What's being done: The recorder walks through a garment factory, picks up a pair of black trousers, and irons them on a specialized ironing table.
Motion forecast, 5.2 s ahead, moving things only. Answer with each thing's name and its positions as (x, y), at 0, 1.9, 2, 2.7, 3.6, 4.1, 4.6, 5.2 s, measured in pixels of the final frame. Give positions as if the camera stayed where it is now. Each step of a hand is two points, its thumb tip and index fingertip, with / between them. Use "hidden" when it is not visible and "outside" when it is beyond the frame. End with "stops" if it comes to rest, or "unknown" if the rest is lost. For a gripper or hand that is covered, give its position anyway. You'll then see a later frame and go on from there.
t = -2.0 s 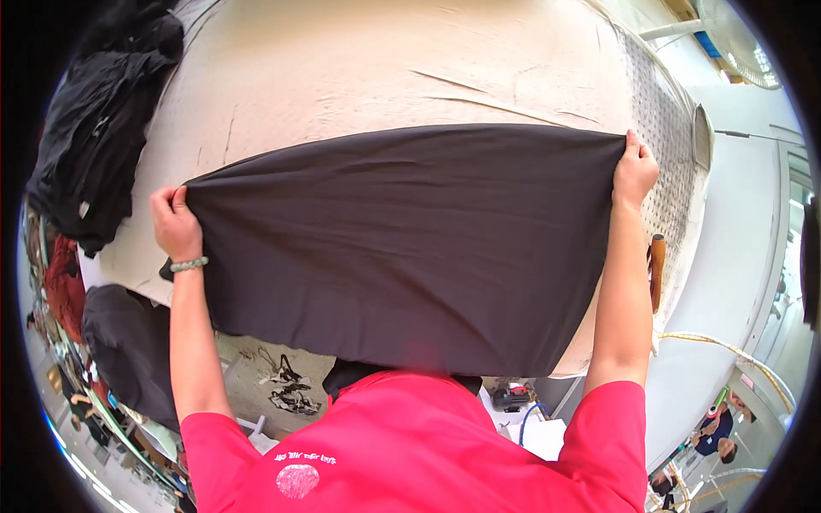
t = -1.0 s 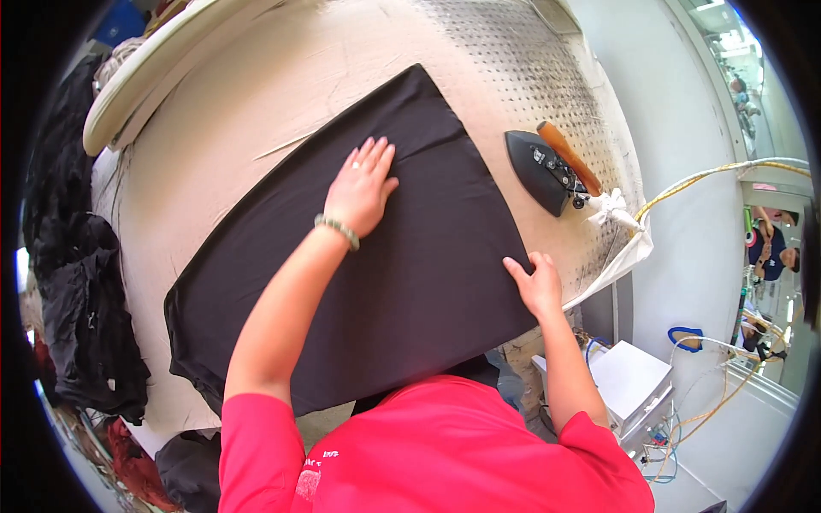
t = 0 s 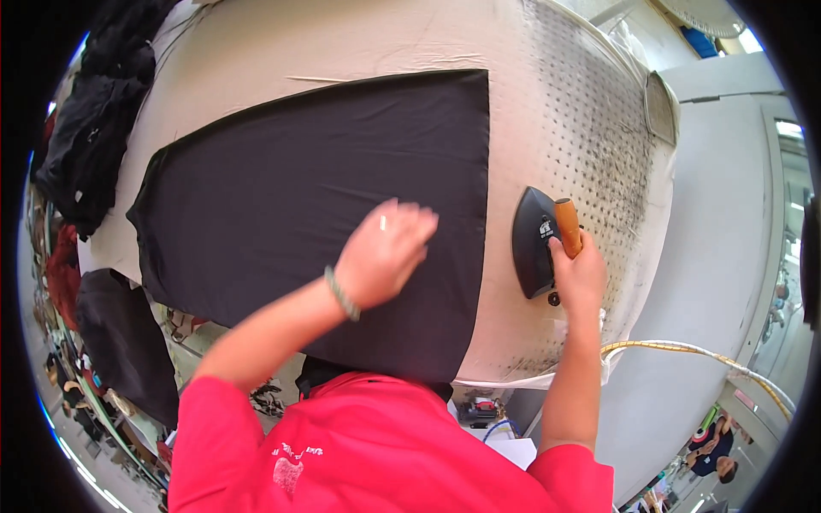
black trousers: (327, 205) (331, 245) (333, 243) (332, 227) (276, 194) (232, 253) (302, 239) (333, 241)
steam iron with wooden handle: (544, 240) (485, 235) (486, 229) (509, 179) (189, 242) (217, 218) (361, 227) (535, 240)
left hand: (423, 250)/(439, 220) (472, 356)/(473, 353) (470, 342)/(473, 339) (223, 196)/(209, 181) (126, 212)/(139, 208) (97, 210)/(109, 205) (98, 204)/(108, 203) (74, 209)/(79, 191)
right hand: (551, 245)/(567, 237) (516, 243)/(516, 239) (518, 236)/(517, 227) (524, 149)/(536, 183) (196, 236)/(233, 236) (210, 239)/(240, 249) (371, 220)/(400, 236) (551, 225)/(561, 231)

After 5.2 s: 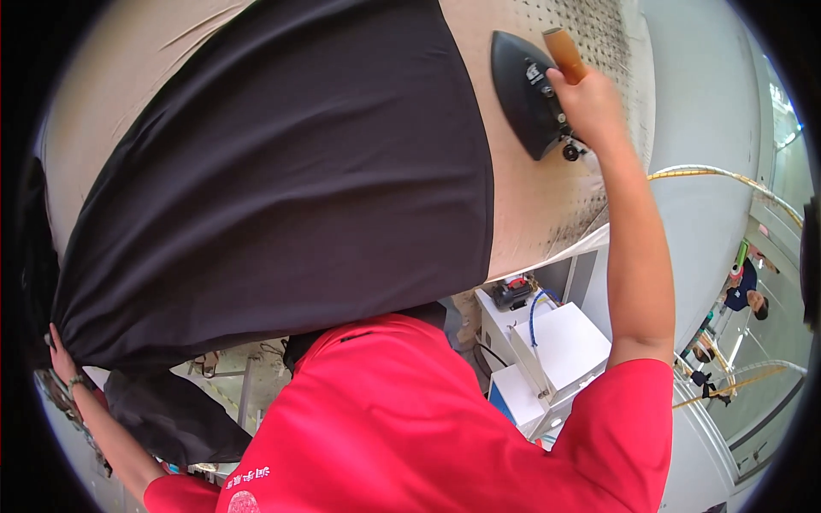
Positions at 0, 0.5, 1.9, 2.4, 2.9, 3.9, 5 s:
black trousers: (301, 186) (292, 185) (183, 392) (268, 471) (244, 220) (263, 207) (205, 240)
steam iron with wooden handle: (539, 92) (559, 85) stops
left hand: (56, 340)/(49, 321) (77, 328)/(79, 331) (108, 455)/(99, 435) (146, 495)/(137, 486) (78, 266)/(82, 265) (423, 118)/(404, 73) (75, 288)/(79, 280)
right hand: (550, 72)/(561, 78) (471, 178)/(489, 176) (723, 131)/(696, 96) (739, 269)/(734, 246) (506, 7)/(508, 9) (488, 47)/(489, 29) (305, 136)/(331, 82)

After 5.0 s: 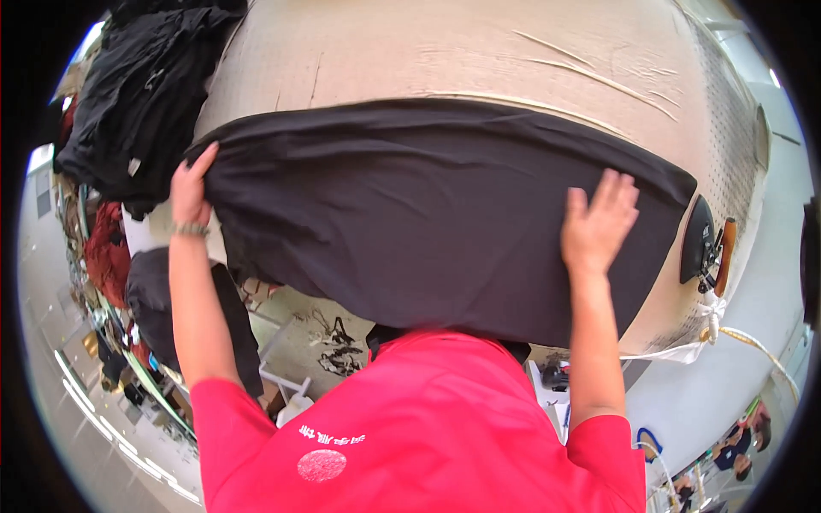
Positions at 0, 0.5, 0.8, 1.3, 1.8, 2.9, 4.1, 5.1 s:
black trousers: (436, 212) (477, 250) (517, 248) (558, 210) (564, 241) (567, 239) (440, 217) (362, 240)
steam iron with wooden handle: (706, 246) (706, 246) (706, 246) (706, 246) (706, 246) (656, 224) (554, 161) (252, 147)
left hand: (211, 149)/(217, 144) (409, 183)/(421, 146) (562, 223)/(583, 178) (621, 235)/(640, 193) (626, 218)/(654, 187) (654, 166)/(676, 153) (229, 154)/(226, 163) (202, 140)/(226, 137)
right hand: (568, 191)/(608, 170) (445, 196)/(453, 157) (674, 202)/(691, 192) (668, 194)/(665, 193) (629, 219)/(655, 186) (677, 236)/(684, 217) (581, 165)/(584, 135) (291, 151)/(305, 133)

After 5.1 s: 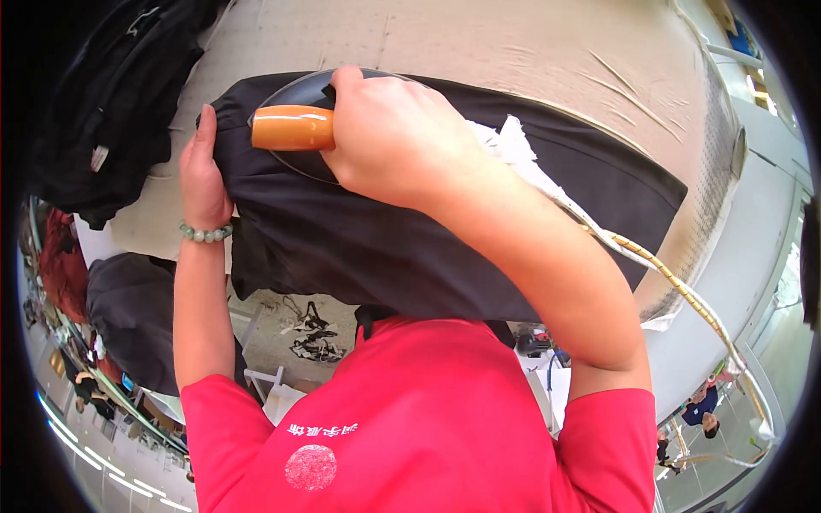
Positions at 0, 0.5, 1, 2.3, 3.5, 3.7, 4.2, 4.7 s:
black trousers: (410, 237) (390, 218) (444, 201) hidden (567, 183) (561, 174) (656, 346) hidden
steam iron with wooden handle: (308, 126) (425, 126) (624, 169) (703, 242) stops
left hand: (204, 112)/(237, 108) (183, 149)/(198, 115) (158, 157)/(176, 133) unknown
right hand: (366, 136)/(378, 115) (435, 160)/(450, 132) (632, 162)/(637, 172) unknown

